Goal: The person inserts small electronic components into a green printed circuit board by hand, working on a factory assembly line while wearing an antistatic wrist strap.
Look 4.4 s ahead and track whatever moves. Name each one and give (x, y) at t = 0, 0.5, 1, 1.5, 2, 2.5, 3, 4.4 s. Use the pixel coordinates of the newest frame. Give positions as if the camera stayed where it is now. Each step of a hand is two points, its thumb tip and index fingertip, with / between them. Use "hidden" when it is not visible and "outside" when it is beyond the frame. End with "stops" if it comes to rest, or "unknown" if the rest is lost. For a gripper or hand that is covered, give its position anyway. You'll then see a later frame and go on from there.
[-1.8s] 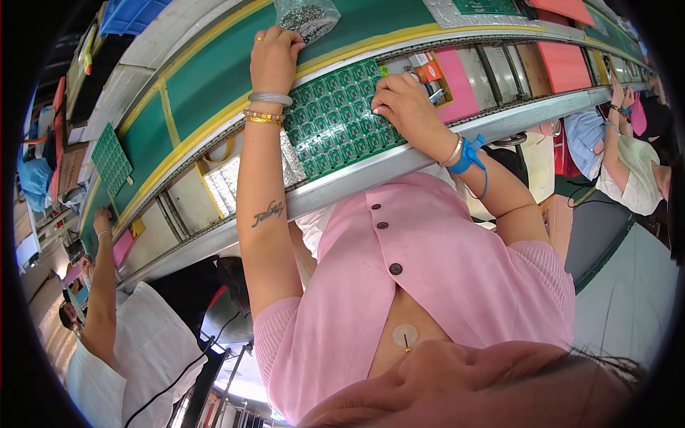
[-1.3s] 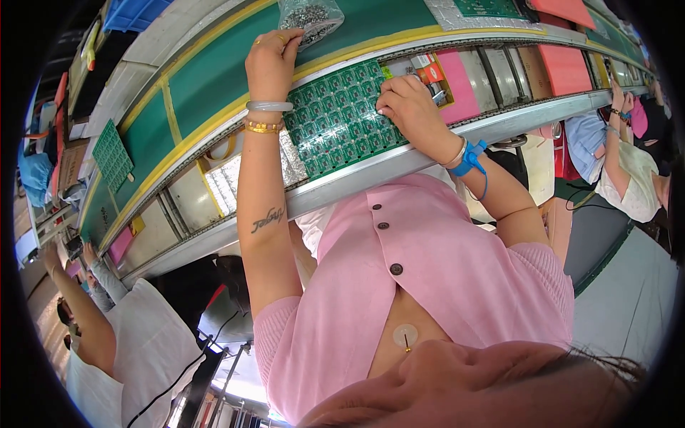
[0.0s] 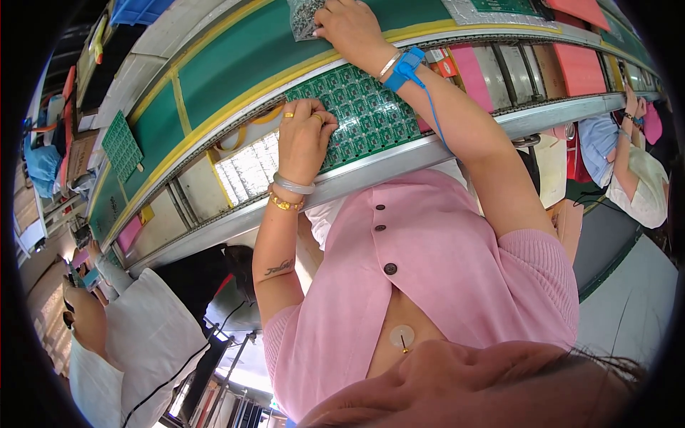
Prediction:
left hand: (334, 127)/(332, 122) (322, 98)/(317, 92) (314, 33)/(312, 29) (310, 28)/(311, 25) (321, 46)/(320, 41) (324, 106)/(324, 99) (343, 121)/(342, 117) (348, 121)/(349, 113)
right hand: (327, 23)/(330, 22) (324, 24)/(327, 20) (351, 36)/(346, 30) (385, 110)/(386, 105) (382, 113)/(382, 108) (334, 28)/(338, 24) (327, 23)/(327, 20) (391, 110)/(389, 105)

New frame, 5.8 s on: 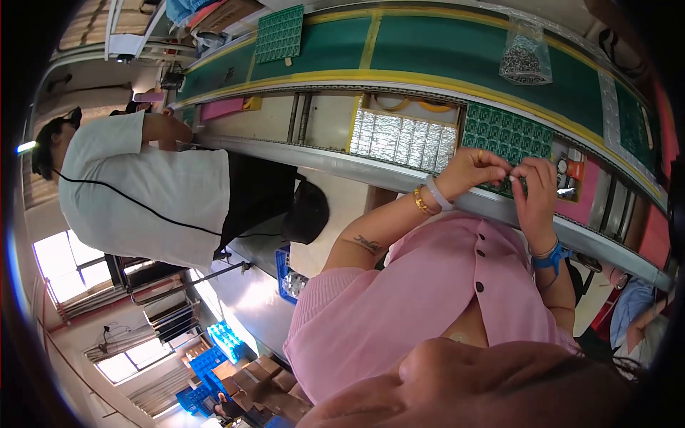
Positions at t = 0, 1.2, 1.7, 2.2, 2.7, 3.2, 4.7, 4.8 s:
green circuit board panel: (506, 147) (506, 147) (507, 153) (592, 185) (624, 203) stops
green circuit board panel: hidden (276, 106) (276, 106) (323, 117) (387, 123) (517, 150) (516, 156) (516, 156)
left hand: (502, 171)/(507, 169) (422, 102)/(430, 105) (400, 108)/(412, 110) (274, 102)/(268, 102) (327, 102)/(339, 116) (466, 126)/(460, 129) (504, 89)/(505, 86) (500, 104)/(502, 102)
right hand: (516, 179)/(521, 172) (518, 169)/(517, 160) (447, 197)/(440, 172) (545, 212)/(546, 193) (540, 196)/(535, 179) (495, 189)/(493, 179) (531, 82)/(531, 75) (538, 98)/(538, 90)

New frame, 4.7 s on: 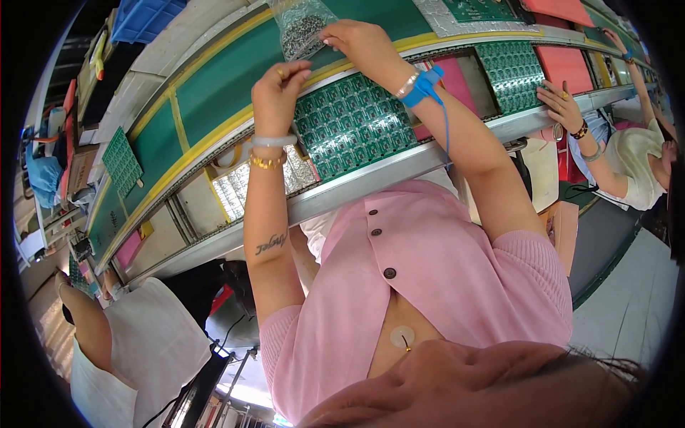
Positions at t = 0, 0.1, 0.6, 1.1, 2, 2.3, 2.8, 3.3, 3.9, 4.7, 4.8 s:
left hand: (306, 72)/(306, 67) (310, 89)/(312, 85) (337, 131)/(340, 129) (365, 141)/(364, 138) (312, 58)/(308, 56) (307, 50)/(304, 49) (331, 84)/(333, 76) (340, 121)/(342, 115) (361, 142)/(360, 136) (380, 137)/(381, 133) (382, 138)/(381, 133)
right hand: (329, 43)/(326, 36) (341, 53)/(338, 46) (393, 78)/(384, 75) (415, 61)/(401, 57) (406, 88)/(402, 89) (414, 124)/(415, 119) (410, 128)/(411, 123) (373, 83)/(371, 73) (300, 50)/(301, 47) (349, 49)/(347, 42) (356, 58)/(354, 51)

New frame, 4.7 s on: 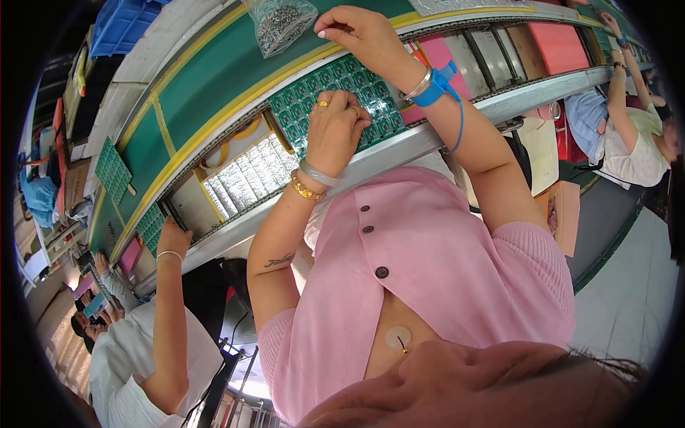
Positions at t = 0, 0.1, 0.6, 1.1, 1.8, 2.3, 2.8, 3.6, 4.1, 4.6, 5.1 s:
green circuit board panel: (336, 109) (336, 109) (336, 109) (336, 109) (336, 109) (336, 109) (336, 109) (457, 63) (482, 56) stops
green circuit board panel: (151, 227) (151, 227) (151, 227) (151, 227) (151, 227) (151, 227) (151, 227) (182, 213) (287, 137) (324, 119) (324, 119)
clear plastic bag of components: (283, 26) (283, 26) (283, 26) (283, 26) (283, 26) (283, 26) (283, 26) (283, 26) (283, 26) (266, 19) (265, 17)
left hand: (366, 125)/(366, 120) (367, 125)/(366, 120) (326, 119)/(324, 113) (311, 125)/(308, 121) (274, 124)/(281, 121) (274, 123)/(281, 120) (252, 180)/(254, 177) (158, 223)/(163, 223) (240, 161)/(245, 159) (280, 28)/(264, 21) (286, 48)/(274, 43)
right hand: (323, 37)/(321, 31) (332, 46)/(329, 38) (387, 118)/(387, 113) (418, 104)/(413, 90) (516, 123)/(501, 120) (504, 131)/(516, 118) (323, 204)/(299, 185) (421, 125)/(414, 99) (370, 79)/(356, 58) (307, 26)/(308, 12) (296, 31)/(296, 25)

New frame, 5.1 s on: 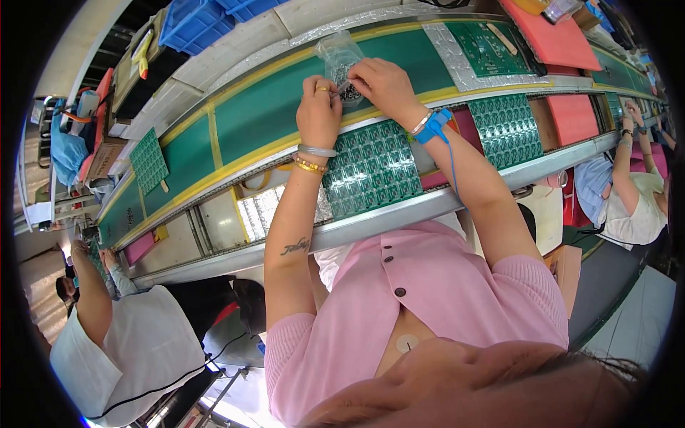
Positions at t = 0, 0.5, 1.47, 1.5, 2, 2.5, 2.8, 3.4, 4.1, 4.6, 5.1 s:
clear plastic bag of components: (344, 72) (343, 68) (344, 79) (343, 79) (351, 90) stops
left hand: (342, 98)/(333, 91) (341, 96)/(339, 89) (331, 94)/(330, 87) (330, 97)/(328, 91) (317, 173)/(313, 169) (323, 174)/(321, 169) (324, 176)/(321, 170) (346, 100)/(340, 95) (338, 94)/(337, 91) (323, 145)/(327, 143) (332, 171)/(330, 166)
right hand: (355, 85)/(356, 79) (355, 92)/(354, 87) (356, 92)/(352, 86) (356, 92)/(351, 86) (361, 83)/(361, 78) (378, 92)/(377, 84) (379, 92)/(378, 85) (408, 138)/(411, 133) (405, 149)/(409, 144) (358, 101)/(358, 95) (351, 98)/(349, 93)

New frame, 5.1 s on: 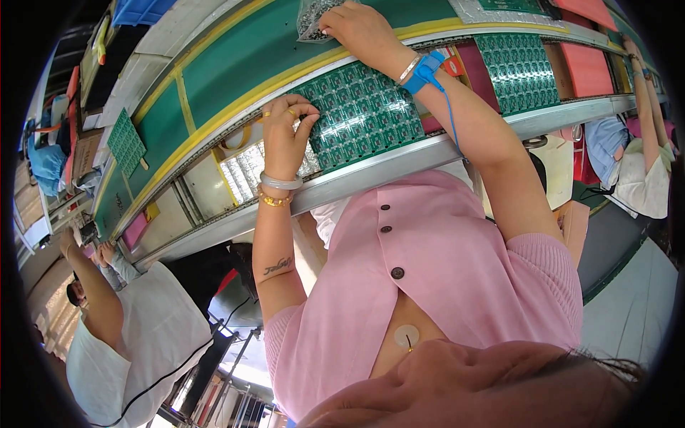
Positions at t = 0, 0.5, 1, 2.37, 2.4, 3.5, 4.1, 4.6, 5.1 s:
left hand: (317, 118)/(315, 112) (318, 117)/(316, 112) (322, 39)/(318, 35) (319, 96)/(319, 91) (320, 98)/(319, 94) (336, 113)/(331, 106) (327, 34)/(326, 30) (325, 30)/(321, 28) (307, 40)/(306, 34)
right hand: (334, 34)/(330, 29) (337, 27)/(329, 23) (381, 75)/(381, 68) (336, 37)/(335, 29) (333, 36)/(331, 30) (328, 24)/(326, 21) (375, 92)/(376, 87) (377, 95)/(379, 89) (331, 39)/(330, 30)

